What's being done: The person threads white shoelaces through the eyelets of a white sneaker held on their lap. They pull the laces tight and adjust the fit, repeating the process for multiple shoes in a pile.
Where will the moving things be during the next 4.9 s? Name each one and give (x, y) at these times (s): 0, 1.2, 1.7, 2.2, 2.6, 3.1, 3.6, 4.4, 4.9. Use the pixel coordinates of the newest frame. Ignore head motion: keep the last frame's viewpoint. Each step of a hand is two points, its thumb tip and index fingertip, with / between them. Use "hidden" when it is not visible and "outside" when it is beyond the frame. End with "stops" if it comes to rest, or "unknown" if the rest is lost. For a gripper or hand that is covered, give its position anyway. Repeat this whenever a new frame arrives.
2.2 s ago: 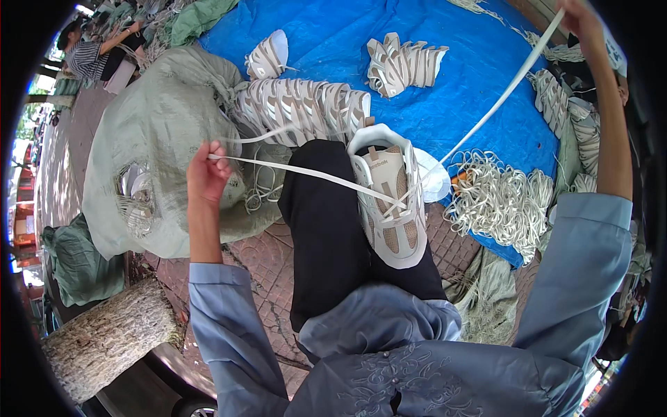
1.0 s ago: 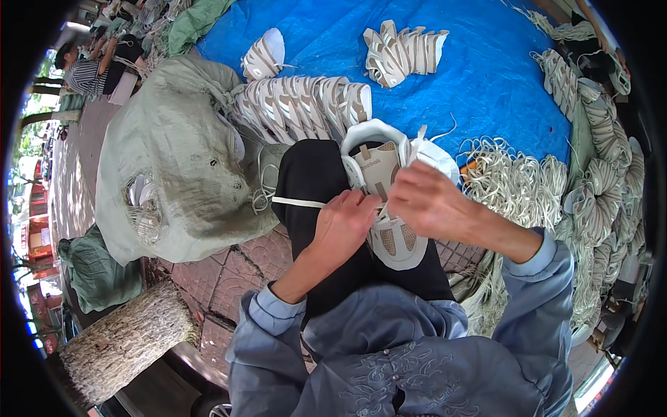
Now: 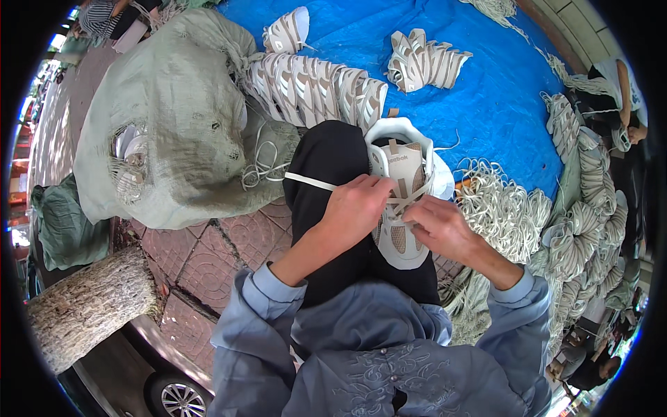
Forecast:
white and beige sneaker upper: (400, 193) (389, 194) (388, 192) stops
left hand: (380, 195)/(388, 188) (389, 212)/(391, 211) (385, 218)/(390, 207) (384, 221)/(384, 215) (384, 216)/(384, 213) (379, 219)/(382, 207) (382, 211)/(381, 211) (383, 218)/(382, 215) (381, 208)/(378, 211)
right hand: (416, 222)/(411, 218) (407, 218)/(404, 198) (406, 213)/(402, 194) (405, 220)/(397, 198) (411, 210)/(407, 193) (409, 207)/(407, 194) (416, 196)/(410, 192) (423, 194)/(420, 189) (425, 195)/(421, 190)

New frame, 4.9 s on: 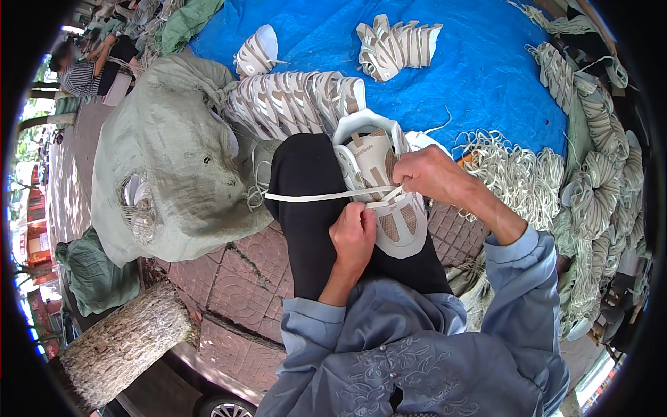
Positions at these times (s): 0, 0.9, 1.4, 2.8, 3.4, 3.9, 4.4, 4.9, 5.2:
white and beige sneaker upper: (380, 182) (384, 184) (381, 182) (378, 184) (384, 180) (384, 180) (384, 180) (397, 183) (402, 185)
flat white shoelace: (388, 193) (392, 192) (390, 190) (388, 190) (393, 186) (387, 205) (398, 272) (378, 202) (381, 214)
left hand: (367, 206)/(364, 210) (359, 206)/(367, 186) (354, 199)/(360, 188) (337, 199)/(339, 183) (233, 177)/(239, 162) (93, 258)/(93, 254) (77, 316)/(80, 313) (355, 197)/(355, 192) (365, 213)/(365, 210)
right hand: (409, 184)/(403, 179) (440, 153)/(442, 153) (451, 106)/(455, 107) (457, 90)/(444, 76) (534, 50)/(535, 50) (589, 136)/(590, 133) (642, 155)/(641, 151) (398, 207)/(386, 187) (390, 219)/(379, 205)

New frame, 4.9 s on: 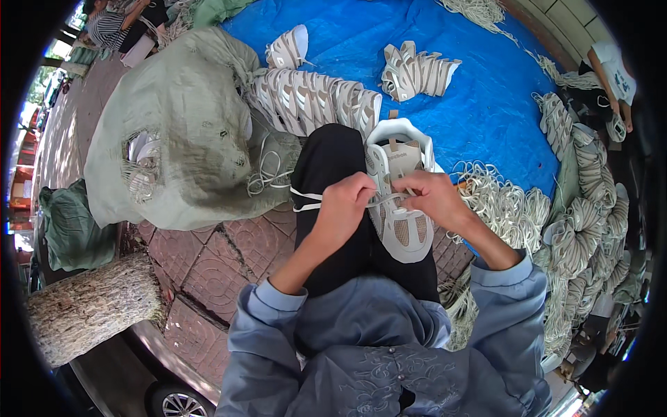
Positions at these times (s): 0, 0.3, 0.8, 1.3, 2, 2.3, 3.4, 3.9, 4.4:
white and beige sneaker upper: (401, 191) (405, 193) (396, 196) (391, 195) (382, 196) (377, 194) (382, 196) stops
flat white shoelace: (389, 199) (389, 211) (383, 216) (383, 216) (390, 219) (374, 222) (394, 219) (401, 218) (405, 216)
left hand: (370, 190)/(371, 186) (375, 208)/(375, 206) (366, 218)/(366, 217) (366, 214)/(368, 209) (368, 209)/(358, 209) (363, 213)/(360, 214) (387, 200)/(388, 198) (400, 202)/(401, 199) (400, 200)/(401, 199)
right hand: (406, 206)/(397, 188) (398, 215)/(388, 202) (392, 217)/(381, 199) (391, 218)/(381, 201) (409, 214)/(404, 206) (391, 219)/(394, 219) (409, 211)/(416, 213) (415, 209)/(418, 210) (416, 212)/(421, 215)

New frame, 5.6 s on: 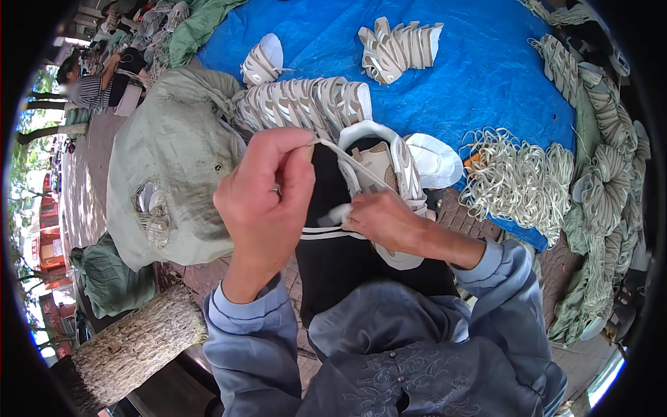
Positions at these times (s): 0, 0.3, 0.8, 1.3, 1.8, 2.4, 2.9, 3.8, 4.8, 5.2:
flat white shoelace: (360, 208) (391, 196) (391, 200) (389, 202) (391, 199) (396, 197) (395, 198) (388, 202) (401, 200) (391, 201)
left hand: (298, 156)/(295, 152) (167, 144)/(168, 144) (287, 194)/(285, 184) (379, 217)/(380, 211) (348, 216)/(357, 207) (367, 219)/(369, 213) (365, 199)/(366, 197) (356, 198)/(357, 196) (396, 223)/(398, 213) (367, 202)/(369, 202)
right hand: (349, 229)/(346, 218) (488, 41)/(482, 47) (453, 141)/(454, 126) (404, 193)/(395, 193) (412, 184)/(409, 183) (467, 116)/(462, 115) (433, 159)/(431, 158) (416, 219)/(421, 208) (432, 210)/(429, 213) (431, 216)/(428, 214)

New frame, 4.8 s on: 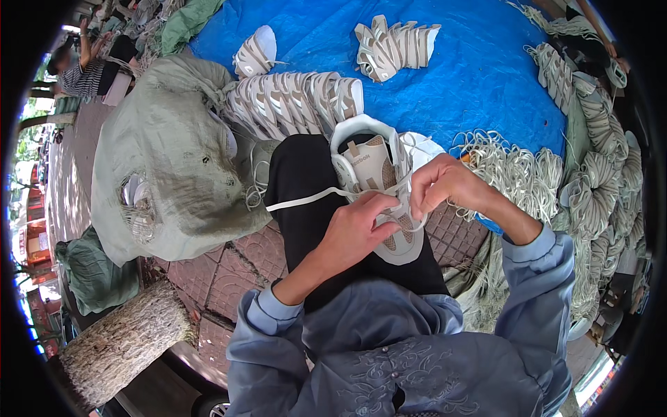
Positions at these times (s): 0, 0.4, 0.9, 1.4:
left hand: (389, 221)/(391, 211) (361, 199)/(362, 199) (391, 213)/(389, 210) (366, 205)/(370, 192)
right hand: (428, 209)/(424, 212) (424, 215)/(421, 213) (422, 211)/(424, 212) (415, 203)/(415, 196)

